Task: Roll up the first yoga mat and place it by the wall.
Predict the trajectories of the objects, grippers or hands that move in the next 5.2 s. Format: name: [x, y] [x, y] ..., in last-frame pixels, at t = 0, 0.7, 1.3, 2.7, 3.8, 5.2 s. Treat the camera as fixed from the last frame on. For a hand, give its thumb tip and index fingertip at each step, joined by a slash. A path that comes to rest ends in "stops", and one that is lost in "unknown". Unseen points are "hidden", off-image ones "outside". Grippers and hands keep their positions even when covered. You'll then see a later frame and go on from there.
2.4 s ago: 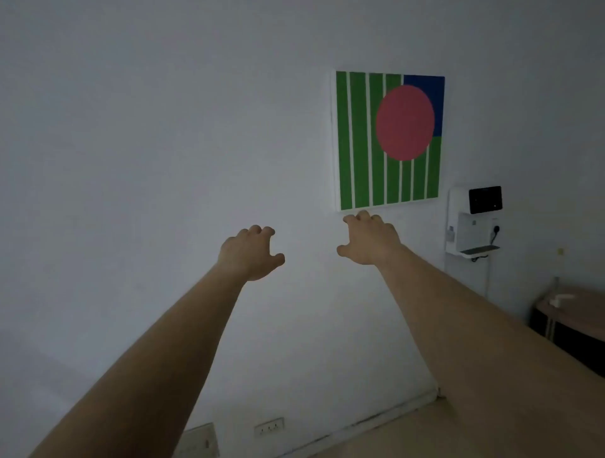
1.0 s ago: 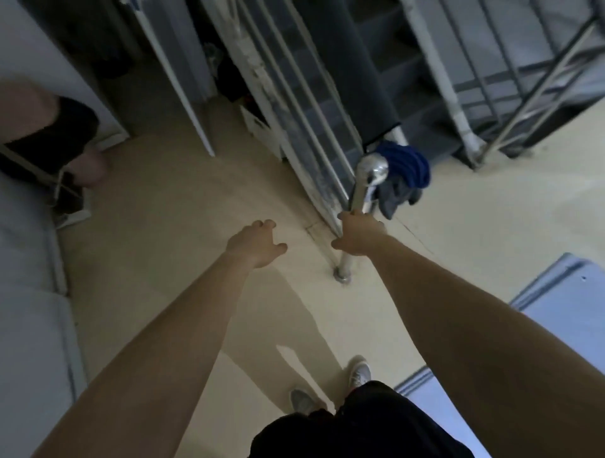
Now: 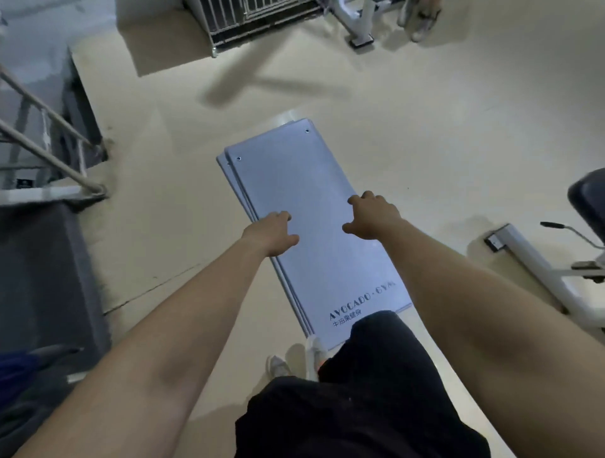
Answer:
blue-grey yoga mat with black underside: [317, 227] [317, 227] [336, 258] [335, 261] stops
left hand: [298, 235]/[287, 215] [364, 273]/[354, 265] [358, 335]/[356, 310] [352, 310]/[340, 307] [348, 305]/[340, 288] [353, 312]/[345, 295]
right hand: [345, 226]/[354, 202] [381, 264]/[376, 253] [386, 321]/[373, 300] [376, 300]/[375, 290] [372, 295]/[363, 280] [375, 305]/[364, 282]

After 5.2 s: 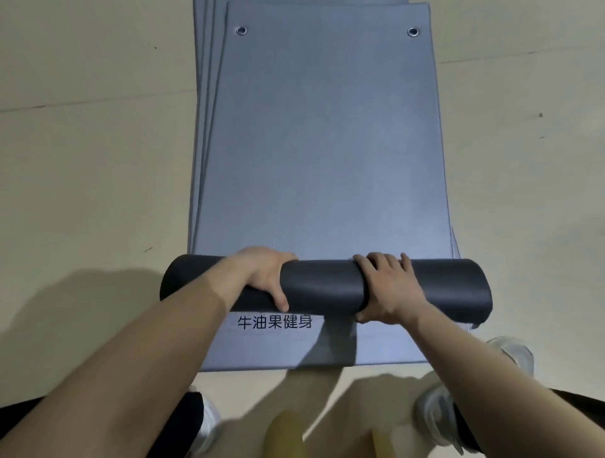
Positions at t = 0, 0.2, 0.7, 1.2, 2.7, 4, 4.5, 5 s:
blue-grey yoga mat with black underside: [326, 208] [327, 210] [327, 172] [329, 220] [334, 266] [334, 288] [337, 246] [318, 216]
left hand: [286, 314]/[297, 269] [293, 286]/[290, 248] [315, 244]/[300, 193] [304, 306]/[304, 248] [309, 321]/[306, 259] [306, 328]/[305, 261] [323, 278]/[310, 209] [285, 209]/[262, 182]
right hand: [354, 321]/[355, 259] [350, 318]/[352, 255] [364, 256]/[366, 194] [365, 308]/[359, 248] [367, 333]/[375, 262] [360, 333]/[368, 258] [358, 278]/[369, 207] [342, 246]/[349, 192]

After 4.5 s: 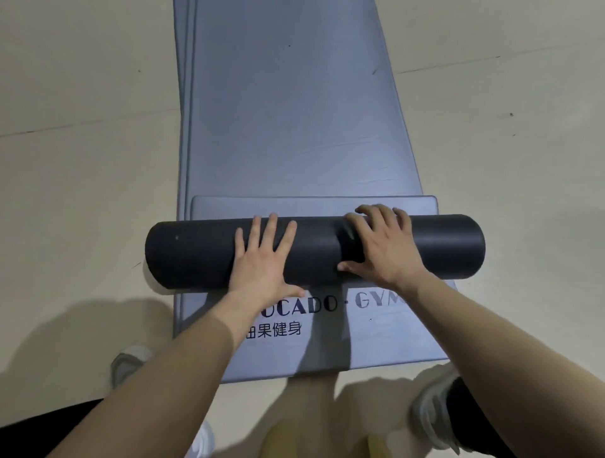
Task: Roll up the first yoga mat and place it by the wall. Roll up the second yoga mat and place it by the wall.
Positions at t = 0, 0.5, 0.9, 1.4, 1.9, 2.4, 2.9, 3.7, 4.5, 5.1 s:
blue-grey yoga mat with black underside: [317, 249] [291, 214] [208, 257] [209, 258] [15, 290] outside outside [45, 381] stops
blue-grey yoga mat with black underside: [298, 118] [298, 118] [298, 118] [298, 118] [298, 118] [298, 118] [298, 118] [305, 209] [303, 184] [308, 214]
left hand: [307, 282]/[291, 215] [267, 217]/[244, 193] [240, 277]/[231, 282] [233, 284]/[234, 285] [88, 278]/[104, 283] outside outside [304, 378]/[295, 304] [278, 292]/[269, 291] [281, 328]/[277, 293]
right hand: [342, 280]/[348, 211] [324, 249]/[330, 197] [238, 276]/[268, 248] [252, 281]/[262, 270] [89, 283]/[148, 267] outside outside/[36, 309] [347, 358]/[347, 301] [350, 276]/[355, 269] [358, 303]/[351, 277]

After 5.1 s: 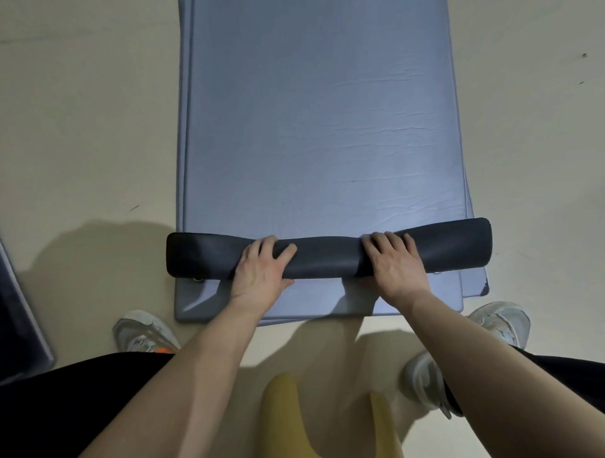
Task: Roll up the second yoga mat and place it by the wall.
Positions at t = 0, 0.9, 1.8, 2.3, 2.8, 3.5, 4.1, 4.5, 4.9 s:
blue-grey yoga mat with black underside: [323, 165] [323, 141] [327, 147] [327, 136] [329, 115] [333, 153] [334, 121] [332, 181] [331, 164]
left hand: [288, 285]/[286, 249] [295, 195]/[276, 190] [299, 234]/[304, 219] [307, 217]/[285, 179] [299, 192]/[282, 135] [297, 233]/[291, 193] [308, 199]/[295, 141] [299, 271]/[295, 222] [310, 241]/[293, 190]
right hand: [374, 265]/[368, 237] [352, 237]/[364, 186] [352, 236]/[374, 213] [358, 231]/[366, 183] [383, 202]/[377, 145] [367, 267]/[381, 200] [372, 200]/[378, 144] [370, 274]/[373, 215] [355, 254]/[375, 183]

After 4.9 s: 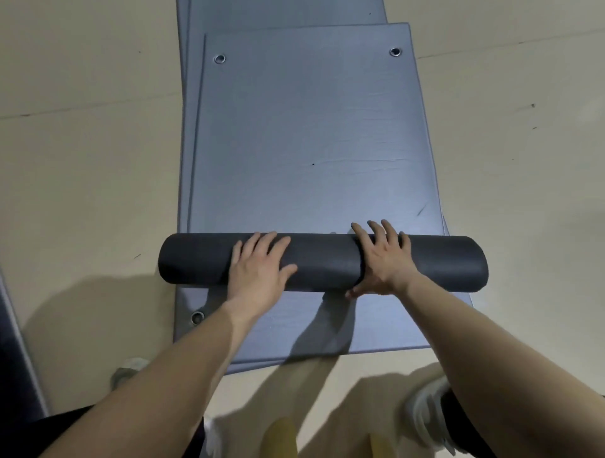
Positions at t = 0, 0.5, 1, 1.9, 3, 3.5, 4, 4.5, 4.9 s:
blue-grey yoga mat with black underside: [320, 208] [317, 179] [313, 234] [309, 224] [303, 207] [299, 254] [297, 211] [221, 252] [216, 257]
left hand: [301, 282]/[284, 235] [295, 251]/[288, 194] [291, 305]/[287, 249] [292, 281]/[282, 222] [282, 255]/[269, 204] [269, 263]/[261, 226] [277, 240]/[263, 178] [204, 240]/[198, 247] [198, 253]/[195, 256]
right hand: [345, 292]/[358, 225] [357, 247]/[362, 194] [350, 337]/[356, 259] [359, 272]/[351, 216] [348, 247]/[341, 198] [338, 296]/[338, 231] [324, 228]/[319, 175] [205, 261]/[237, 243] [202, 271]/[236, 244]

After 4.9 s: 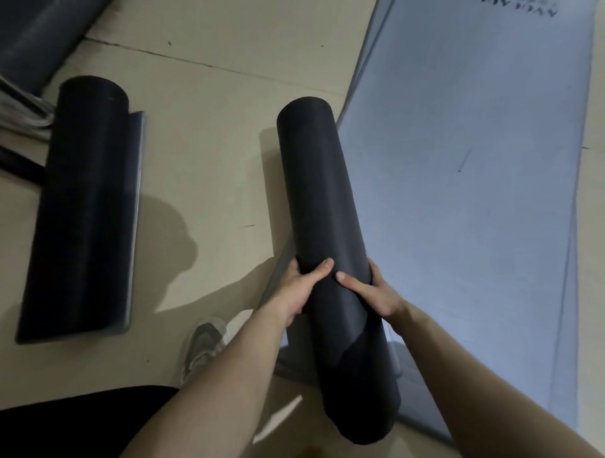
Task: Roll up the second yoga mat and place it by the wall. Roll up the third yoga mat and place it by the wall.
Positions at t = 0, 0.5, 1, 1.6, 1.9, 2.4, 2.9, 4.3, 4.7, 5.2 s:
blue-grey yoga mat with black underside: [333, 264] [258, 223] [130, 203] [168, 229] stops
blue-grey yoga mat with black underside: [458, 184] [458, 184] [458, 184] [458, 184] [441, 229] [464, 216] [433, 237] [434, 217] [438, 244] [444, 223]
left hand: [332, 259]/[316, 255] [247, 218]/[235, 207] [116, 206]/[96, 201] [339, 325]/[342, 291] [348, 400]/[377, 339] [372, 352]/[370, 346] [353, 353]/[358, 312] [382, 289]/[393, 259] [387, 315]/[391, 302] [401, 296]/[395, 242]
right hand: [332, 278]/[353, 260] [247, 222]/[266, 214] [103, 211]/[144, 208] [382, 314]/[394, 293] [426, 428]/[433, 357] [467, 377]/[461, 367] [444, 379]/[455, 352] [438, 311]/[448, 278] [440, 344]/[457, 324] [460, 296]/[483, 287]

